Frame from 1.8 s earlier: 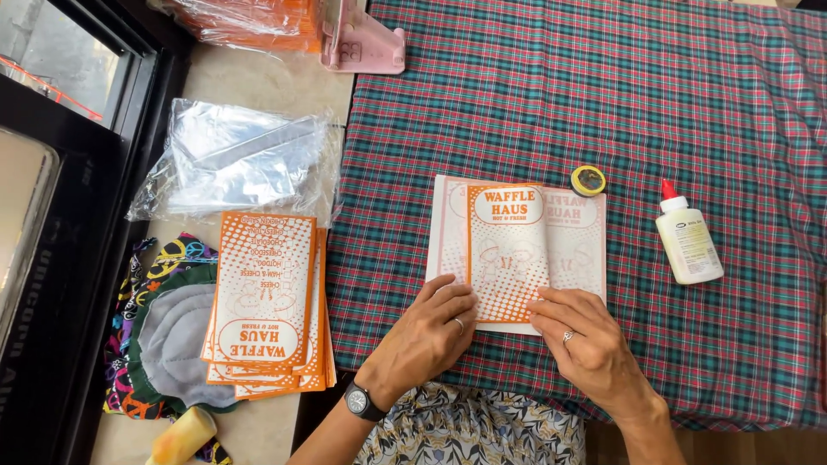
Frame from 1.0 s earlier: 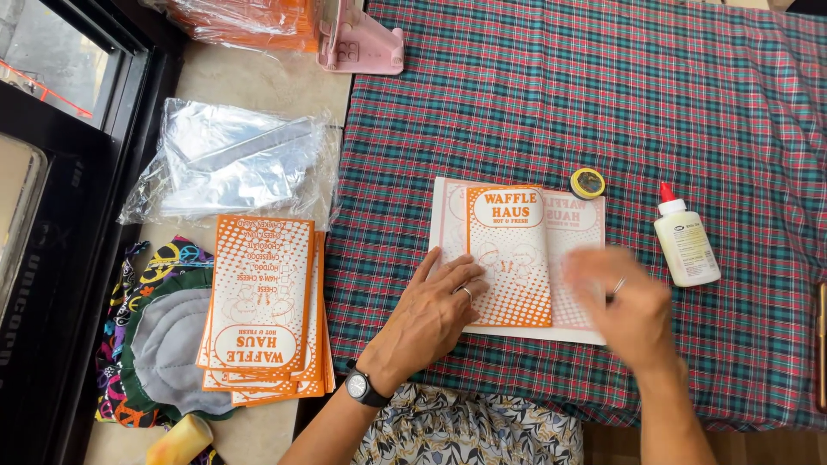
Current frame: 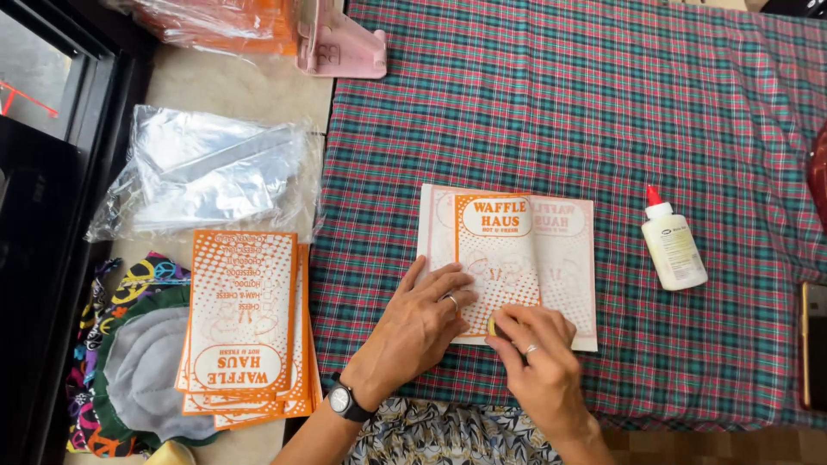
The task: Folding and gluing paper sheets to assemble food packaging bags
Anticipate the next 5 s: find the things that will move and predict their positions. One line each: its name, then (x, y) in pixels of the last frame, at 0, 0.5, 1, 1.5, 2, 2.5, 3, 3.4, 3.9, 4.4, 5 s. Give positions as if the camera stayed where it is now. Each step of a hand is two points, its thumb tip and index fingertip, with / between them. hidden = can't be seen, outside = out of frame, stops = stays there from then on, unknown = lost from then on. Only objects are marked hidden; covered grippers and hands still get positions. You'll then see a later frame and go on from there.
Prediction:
folded orange and white Waffle Haus paper bag: (498, 265) (496, 263) (495, 263) (500, 266) (500, 266) (487, 291) (475, 365) (248, 308) (236, 323) (239, 315) (210, 344)
small round yellow cap with dark centre: (499, 327) (528, 297) (518, 246) (516, 197) (551, 319) (655, 313) (659, 318) (662, 315) (656, 320) stops
pile of finished orange paper bags: (247, 325) (247, 325) (247, 325) (247, 325) (247, 325) (247, 325) (247, 325) (247, 325) (307, 332) (311, 333) (254, 326)
left hand: (464, 317)/(475, 298) (469, 310)/(492, 314) (462, 314)/(473, 279) (464, 318)/(474, 279) (461, 321)/(475, 285) (470, 360)/(481, 342) (443, 384)/(452, 383) (209, 256)/(196, 242) (311, 282)/(295, 241) (312, 289)/(265, 261) (323, 281)/(321, 248)
right hand: (487, 336)/(495, 318) (512, 307)/(527, 286) (501, 257)/(513, 237) (506, 200)/(512, 189) (537, 324)/(552, 308) (638, 318)/(663, 304) (644, 318)/(665, 311) (583, 339)/(604, 307) (570, 349)/(591, 305) (571, 350)/(593, 307) (569, 349)/(600, 297)

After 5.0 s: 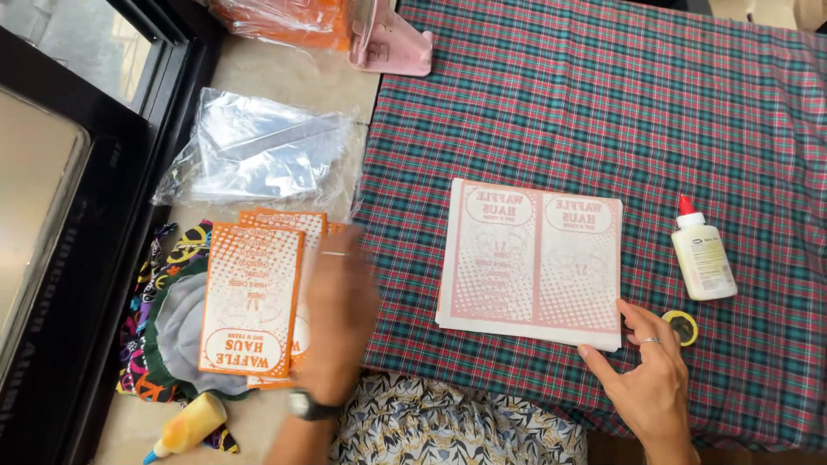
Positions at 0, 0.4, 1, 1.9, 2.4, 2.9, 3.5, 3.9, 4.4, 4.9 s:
stack of unfolded printed paper sheets: (534, 264) (536, 264) (564, 259) (599, 266) (600, 268) (601, 267) (601, 269) (603, 268) (582, 236) (545, 255)
left hand: (357, 262)/(358, 230) (478, 263)/(438, 231) (492, 251)/(480, 248) (516, 261)/(510, 247) (519, 262)/(510, 249) (518, 263)/(514, 252) (518, 261)/(509, 251) (519, 262)/(508, 251) (519, 242)/(493, 243) (503, 261)/(508, 242)
right hand: (588, 351)/(623, 302) (598, 331)/(627, 304) (601, 310)/(624, 299) (603, 291)/(634, 267) (605, 295)/(625, 273) (614, 295)/(648, 265) (610, 295)/(640, 267) (611, 298)/(639, 269) (622, 287)/(637, 276) (594, 298)/(605, 285)

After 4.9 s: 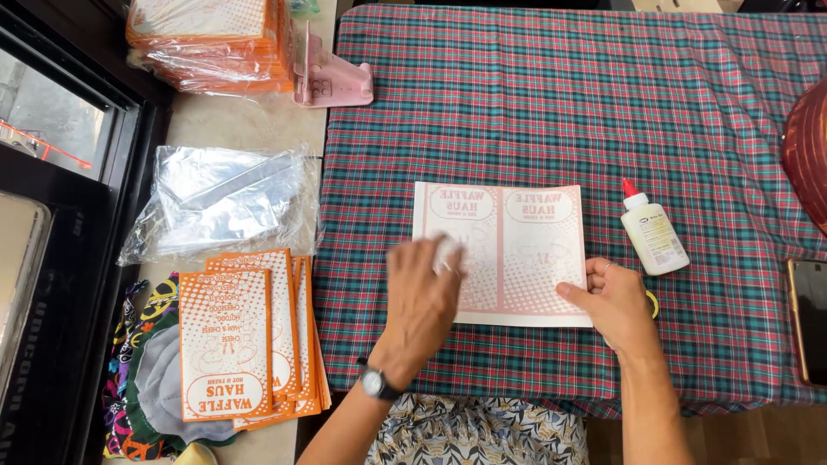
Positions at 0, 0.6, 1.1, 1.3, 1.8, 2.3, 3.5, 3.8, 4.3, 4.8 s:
left hand: (460, 265)/(460, 247) (482, 321)/(469, 322) (481, 320)/(472, 318) (479, 317)/(471, 314) (479, 308)/(472, 312) (472, 306)/(474, 302) (423, 302)/(418, 299) (426, 294)/(417, 301) (427, 292)/(410, 304) (440, 311)/(448, 293)
right hand: (558, 287)/(567, 273) (552, 297)/(569, 270) (504, 322)/(501, 308) (502, 322)/(501, 308) (503, 318)/(498, 305) (487, 313)/(489, 305) (487, 315)/(492, 310) (486, 306)/(492, 300) stops

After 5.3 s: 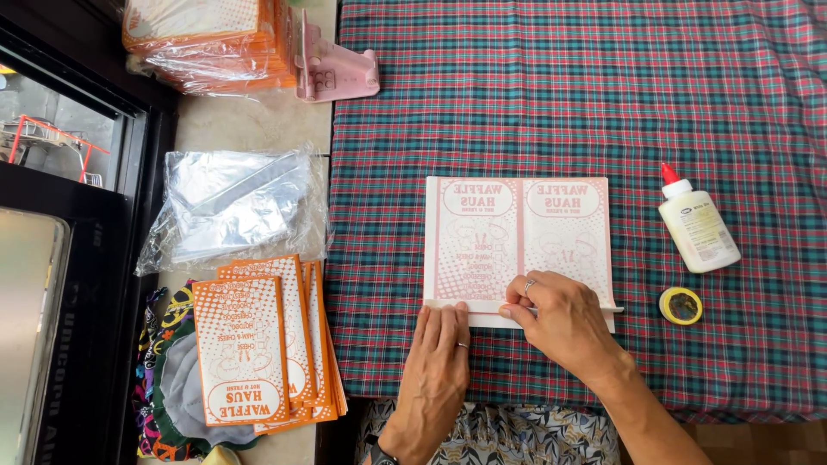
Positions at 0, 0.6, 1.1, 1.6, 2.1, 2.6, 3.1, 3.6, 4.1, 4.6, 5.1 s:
small round yellow cap with dark centre: (681, 306) (681, 306) (681, 306) (681, 306) (681, 306) (681, 306) (681, 306) (547, 324) (529, 323) (546, 321) (508, 321)
left hand: (453, 341)/(463, 306) (506, 362)/(509, 309) (521, 379)/(512, 305) (530, 385)/(525, 305) (532, 380)/(511, 308) (528, 382)/(521, 306) (524, 373)/(518, 307) (525, 382)/(518, 309) (522, 380)/(515, 305) (516, 380)/(474, 312) (514, 375)/(466, 296)
right hand: (503, 311)/(514, 306) (532, 314)/(537, 307) (539, 318)/(559, 309) (554, 316)/(564, 311) (572, 314)/(578, 309) (568, 320)/(580, 310) (611, 316)/(607, 297) (534, 345)/(540, 323) (515, 337)/(522, 316) (531, 343)/(537, 311) (497, 347)/(522, 296)

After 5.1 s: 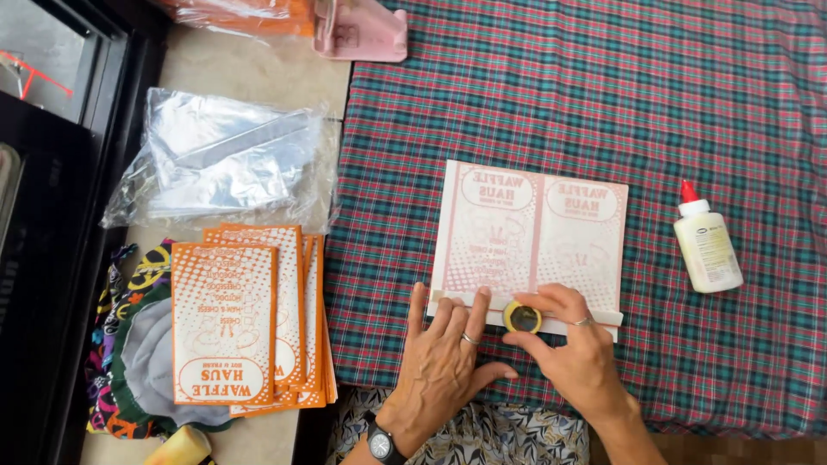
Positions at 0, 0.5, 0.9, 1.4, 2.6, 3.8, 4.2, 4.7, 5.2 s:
small round yellow cap with dark centre: (522, 318) (480, 297) (418, 284) (418, 281) (376, 283) stops
single printed Waffle Haus paper sheet: (532, 243) (531, 241) (531, 241) (536, 241) (529, 242) (523, 235) stops
left hand: (520, 373)/(483, 287) (504, 328)/(489, 297) (429, 301)/(420, 279) (430, 297)/(424, 279) (480, 344)/(483, 301) (519, 321)/(530, 313) (562, 330)/(549, 318) (561, 312)/(542, 319) (557, 308)/(538, 308)
right hand: (504, 342)/(540, 294) (520, 326)/(520, 307) (523, 323)/(521, 309) (522, 324)/(521, 309) (514, 306)/(509, 309) (578, 331)/(583, 323) (578, 327)/(578, 324) (588, 325)/(592, 323) (583, 319)/(589, 322)

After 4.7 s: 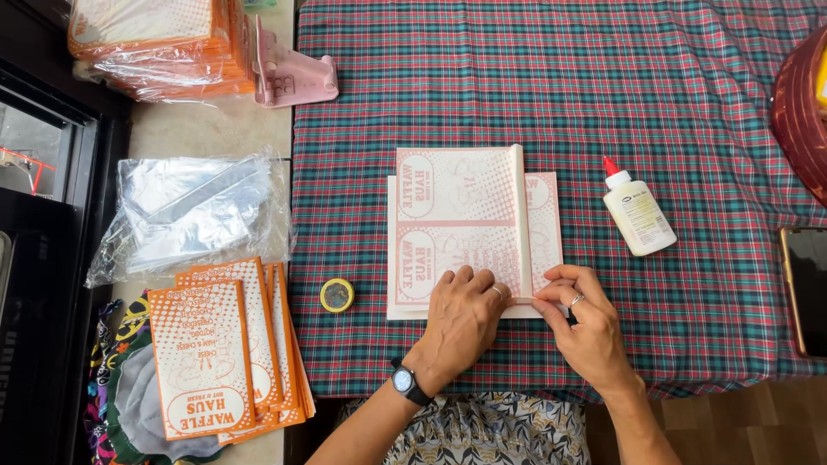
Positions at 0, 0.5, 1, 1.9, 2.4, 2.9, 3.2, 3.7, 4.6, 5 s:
small round yellow cap with dark centre: (337, 296) (337, 296) (337, 296) (337, 296) (337, 296) (337, 296) (337, 296) (337, 296) (337, 296) (308, 287)
left hand: (509, 293)/(495, 303) (510, 291)/(492, 294) (509, 288)/(493, 292) (512, 285)/(522, 281) (511, 287)/(517, 278) (460, 294)/(439, 296) (457, 291)/(439, 296) (417, 296)/(398, 299) (390, 295)/(383, 290) (309, 307)/(320, 260)
right hand: (536, 301)/(539, 299) (533, 297)/(539, 299) (533, 296)/(540, 298) (532, 295)/(539, 298) (547, 316)/(531, 313) (521, 334)/(509, 305) (512, 336)/(500, 305) (503, 332)/(496, 303) (499, 330)/(478, 301) (500, 327)/(475, 302)

